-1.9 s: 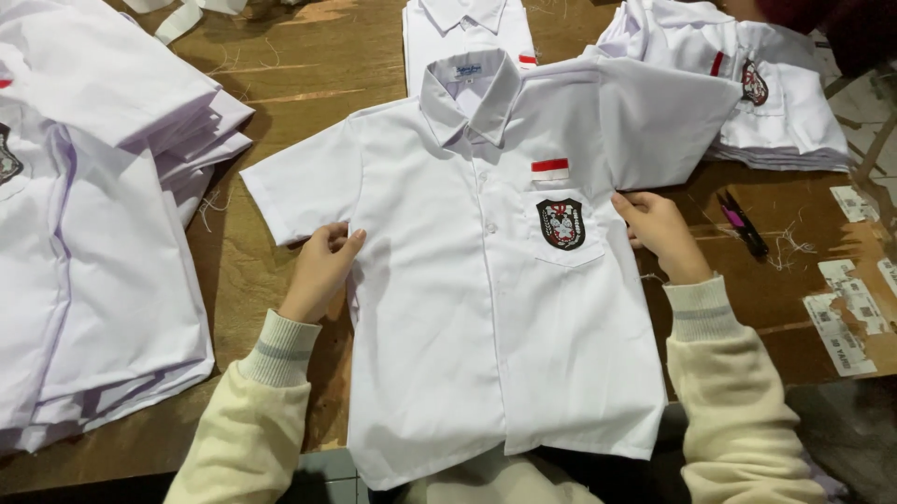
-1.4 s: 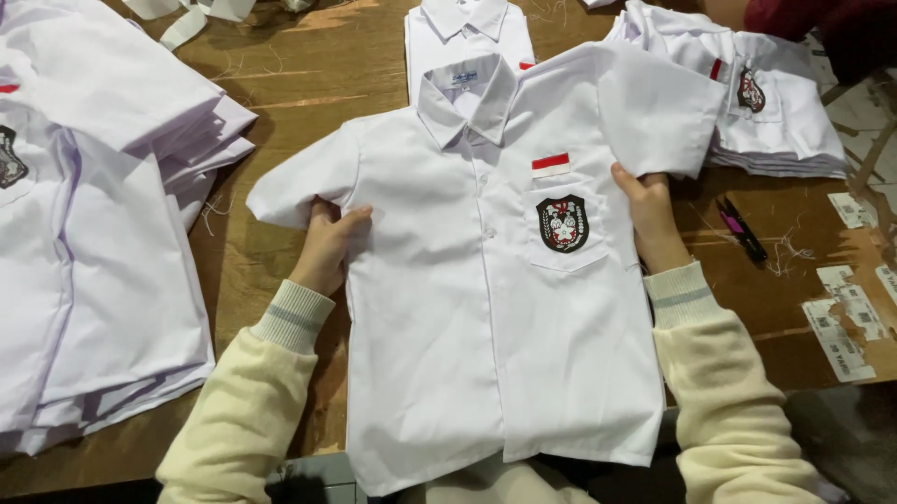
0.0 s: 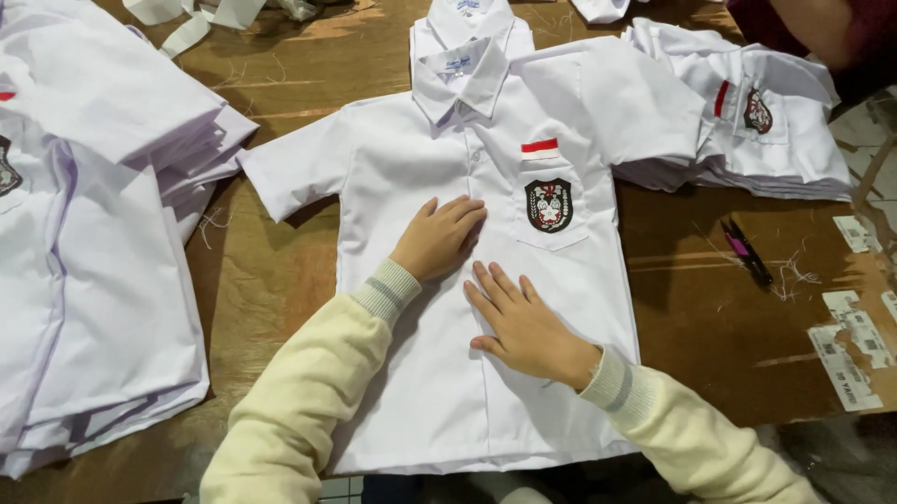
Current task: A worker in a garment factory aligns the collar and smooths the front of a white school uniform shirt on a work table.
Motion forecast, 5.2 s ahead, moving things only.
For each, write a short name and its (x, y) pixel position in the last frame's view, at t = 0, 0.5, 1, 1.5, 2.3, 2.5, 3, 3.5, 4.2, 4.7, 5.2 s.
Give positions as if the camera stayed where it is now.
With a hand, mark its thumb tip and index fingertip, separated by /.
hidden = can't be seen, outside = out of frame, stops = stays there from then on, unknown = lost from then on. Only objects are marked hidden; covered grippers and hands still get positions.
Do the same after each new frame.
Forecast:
left hand: (474, 236)/(486, 211) (476, 237)/(490, 215) (476, 241)/(484, 229) (474, 241)/(494, 218) (355, 387)/(317, 387) (366, 418)/(334, 394) (360, 479)/(341, 422) (353, 483)/(363, 471) (542, 440)/(550, 399) (533, 443)/(550, 396) (535, 445)/(552, 398)
right hand: (464, 343)/(464, 284) (499, 384)/(472, 327) (473, 232)/(468, 206) (500, 268)/(510, 223) (632, 393)/(657, 410) (623, 450)/(647, 376) (644, 429)/(654, 401) (685, 428)/(673, 424) (585, 357)/(585, 333) (617, 329)/(620, 334) (852, 259)/(854, 288)

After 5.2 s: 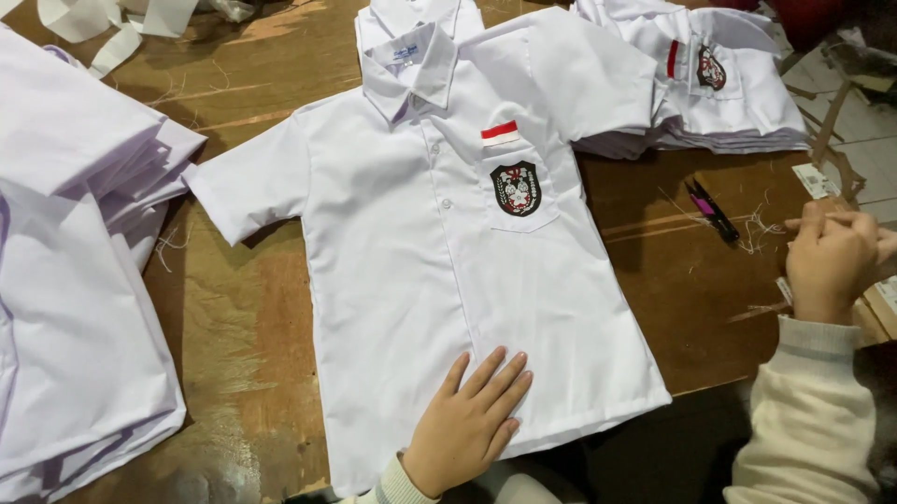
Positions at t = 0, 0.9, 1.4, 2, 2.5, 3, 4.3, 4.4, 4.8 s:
left hand: (521, 422)/(533, 374) (520, 419)/(533, 372) (487, 478)/(506, 460) (448, 245)/(443, 239) (460, 256)/(453, 254) stops
right hand: (813, 201)/(818, 229) (787, 204)/(815, 183) (606, 203)/(611, 150) (461, 255)/(472, 248) (467, 255)/(473, 253) (467, 252)/(464, 244) (466, 252)/(464, 248) (467, 251)/(464, 247) (468, 259)/(476, 258)

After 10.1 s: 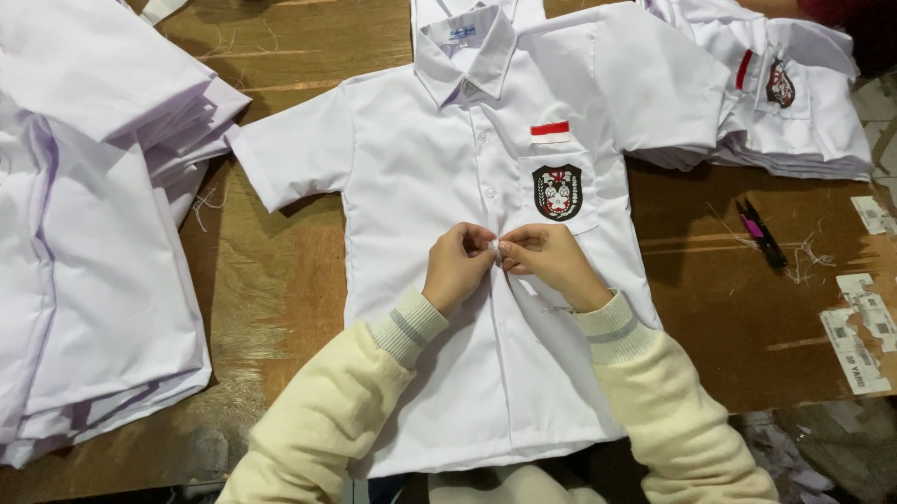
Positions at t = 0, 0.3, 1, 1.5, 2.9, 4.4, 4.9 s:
left hand: (491, 255)/(492, 240) (496, 263)/(488, 242) (494, 263)/(479, 237) (490, 265)/(478, 237) (495, 255)/(476, 231) (481, 238)/(480, 219) (478, 241)/(487, 208)
right hand: (500, 248)/(501, 243) (498, 246)/(500, 243) (500, 245)/(500, 245) (500, 246)/(500, 246) (499, 253)/(499, 244) (493, 404)/(532, 388) (545, 405)/(550, 412)

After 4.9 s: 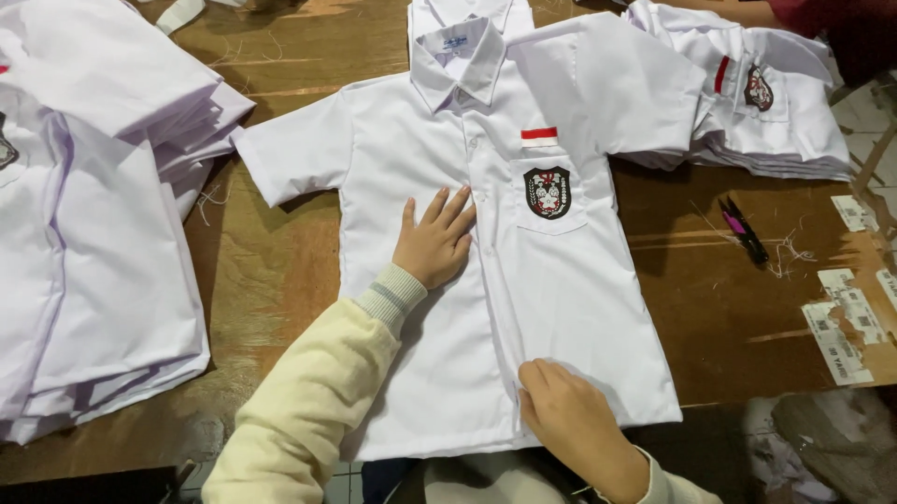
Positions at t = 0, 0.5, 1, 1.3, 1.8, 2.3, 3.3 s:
left hand: (469, 235)/(478, 203) (468, 238)/(477, 209) (468, 235)/(476, 204) (466, 236)/(470, 210) (482, 243)/(484, 208) (479, 238)/(484, 205) (506, 277)/(507, 221)
right hand: (532, 391)/(536, 398) (528, 409)/(504, 414) (509, 421)/(506, 427) (496, 454)/(495, 442) (544, 416)/(518, 399) (518, 430)/(509, 428) (595, 319)/(625, 273)

